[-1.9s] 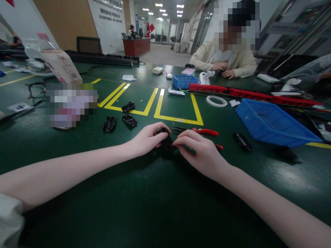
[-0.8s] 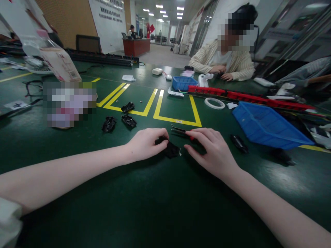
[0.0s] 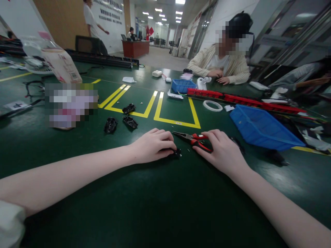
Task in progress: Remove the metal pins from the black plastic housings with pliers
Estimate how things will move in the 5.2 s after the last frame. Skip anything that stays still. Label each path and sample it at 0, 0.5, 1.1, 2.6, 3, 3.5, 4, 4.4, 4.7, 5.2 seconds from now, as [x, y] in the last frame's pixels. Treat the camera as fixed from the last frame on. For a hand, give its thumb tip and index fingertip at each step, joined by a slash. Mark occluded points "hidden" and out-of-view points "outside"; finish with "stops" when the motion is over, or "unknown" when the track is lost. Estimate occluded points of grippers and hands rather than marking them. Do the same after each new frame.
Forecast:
black plastic housing: [175, 152] [178, 154] [175, 152] [166, 143] [167, 148] stops
red-handled needle-nose pliers: [195, 140] [207, 148] [211, 153] [206, 154] [205, 156] [204, 158] stops
left hand: [171, 152]/[175, 150] [175, 153]/[176, 150] [173, 149]/[174, 148] [174, 153]/[170, 144] [176, 157]/[165, 151] [175, 159]/[163, 152] [176, 157]/[164, 152] [176, 154]/[165, 151] stops
right hand: [195, 146]/[201, 136] [209, 156]/[214, 142] [213, 161]/[218, 145] [205, 162]/[207, 147] [205, 164]/[207, 149] [204, 166]/[207, 153] [204, 166]/[207, 153] [203, 165]/[206, 152] [202, 167]/[205, 148] [202, 166]/[205, 154]

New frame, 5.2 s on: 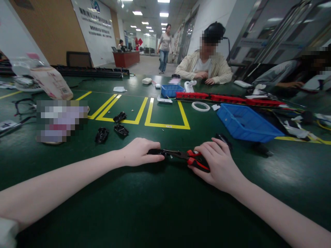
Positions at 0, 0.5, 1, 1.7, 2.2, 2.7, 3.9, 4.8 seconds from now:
red-handled needle-nose pliers: [190, 157] [190, 157] [192, 157] [195, 151] [193, 152] [192, 154] [192, 155] [189, 157]
left hand: [165, 157]/[158, 156] [164, 159]/[158, 156] [164, 155]/[156, 156] [163, 158]/[169, 147] [163, 157]/[169, 147] [163, 158]/[165, 149] [163, 157]/[168, 145] [165, 163]/[160, 153]
right hand: [191, 164]/[194, 153] [189, 166]/[192, 155] [191, 165]/[194, 152] [194, 158]/[195, 143] [193, 161]/[194, 146] [192, 163]/[192, 148] [192, 164]/[192, 149] [190, 165]/[190, 150]

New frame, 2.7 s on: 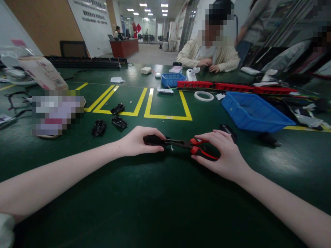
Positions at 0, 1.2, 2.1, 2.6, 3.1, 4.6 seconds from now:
black plastic housing: [155, 141] [158, 142] [158, 145] [157, 146] stops
left hand: [163, 150]/[166, 141] [164, 149]/[169, 137] [165, 155]/[161, 146] [165, 155]/[161, 148] [165, 155]/[162, 148] [164, 158]/[165, 150]
right hand: [194, 155]/[195, 139] [194, 156]/[195, 140] [192, 157]/[192, 142] [192, 158]/[192, 143] stops

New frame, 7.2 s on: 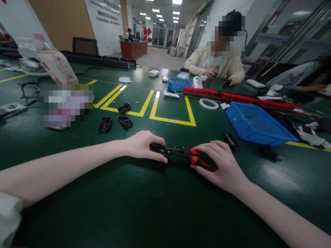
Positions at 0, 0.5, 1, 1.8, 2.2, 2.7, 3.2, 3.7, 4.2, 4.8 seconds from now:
black plastic housing: [160, 148] [160, 149] [160, 148] [160, 149] [160, 147] [159, 147] [160, 145] [162, 144] [162, 145] [164, 138]
red-handled needle-nose pliers: [194, 156] [194, 156] [194, 156] [194, 157] [195, 157] [195, 157] [194, 155] [194, 155] [201, 150] [189, 134]
left hand: [167, 161]/[163, 152] [167, 161]/[164, 151] [167, 161]/[165, 149] [167, 160]/[166, 153] [167, 160]/[167, 147] [167, 159]/[166, 145] [169, 155]/[168, 144] [167, 154]/[168, 141] [169, 155]/[172, 143] [166, 147]/[169, 135]
right hand: [194, 164]/[194, 150] [194, 165]/[193, 151] [195, 165]/[193, 151] [194, 167]/[192, 153] [194, 166]/[193, 153] [193, 166]/[191, 154] [193, 164]/[193, 153] [193, 163]/[193, 151] [197, 158]/[200, 143] [192, 134]/[185, 129]

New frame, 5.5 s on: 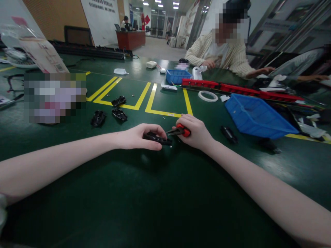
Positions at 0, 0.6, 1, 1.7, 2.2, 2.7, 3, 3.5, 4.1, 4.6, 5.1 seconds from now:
left hand: [162, 146]/[167, 141] [163, 152]/[165, 147] [162, 153]/[165, 146] [162, 153]/[165, 146] [163, 148]/[166, 144] [163, 152]/[166, 146] [163, 151]/[166, 145] [163, 149]/[166, 146] [165, 154]/[164, 141] [166, 149]/[161, 139] [165, 145]/[163, 135]

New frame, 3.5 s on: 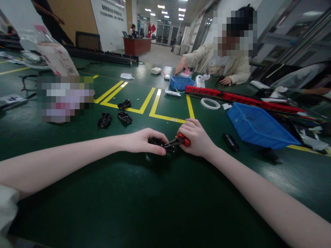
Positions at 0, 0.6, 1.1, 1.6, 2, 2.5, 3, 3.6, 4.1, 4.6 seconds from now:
left hand: [167, 153]/[169, 151] [168, 158]/[167, 146] [169, 154]/[164, 144] [168, 149]/[166, 140] [168, 148]/[165, 140] [166, 154]/[167, 144] [163, 165]/[173, 131] [169, 162]/[171, 135] [170, 156]/[172, 136] [169, 158]/[174, 134]
right hand: [178, 140]/[179, 139] [179, 139]/[181, 140] [179, 137]/[180, 137] [179, 138]/[181, 136] [177, 139]/[178, 130] [181, 133]/[182, 134] [182, 135]/[182, 135] [181, 135]/[182, 135] [181, 136]/[182, 132] [180, 137]/[182, 137]

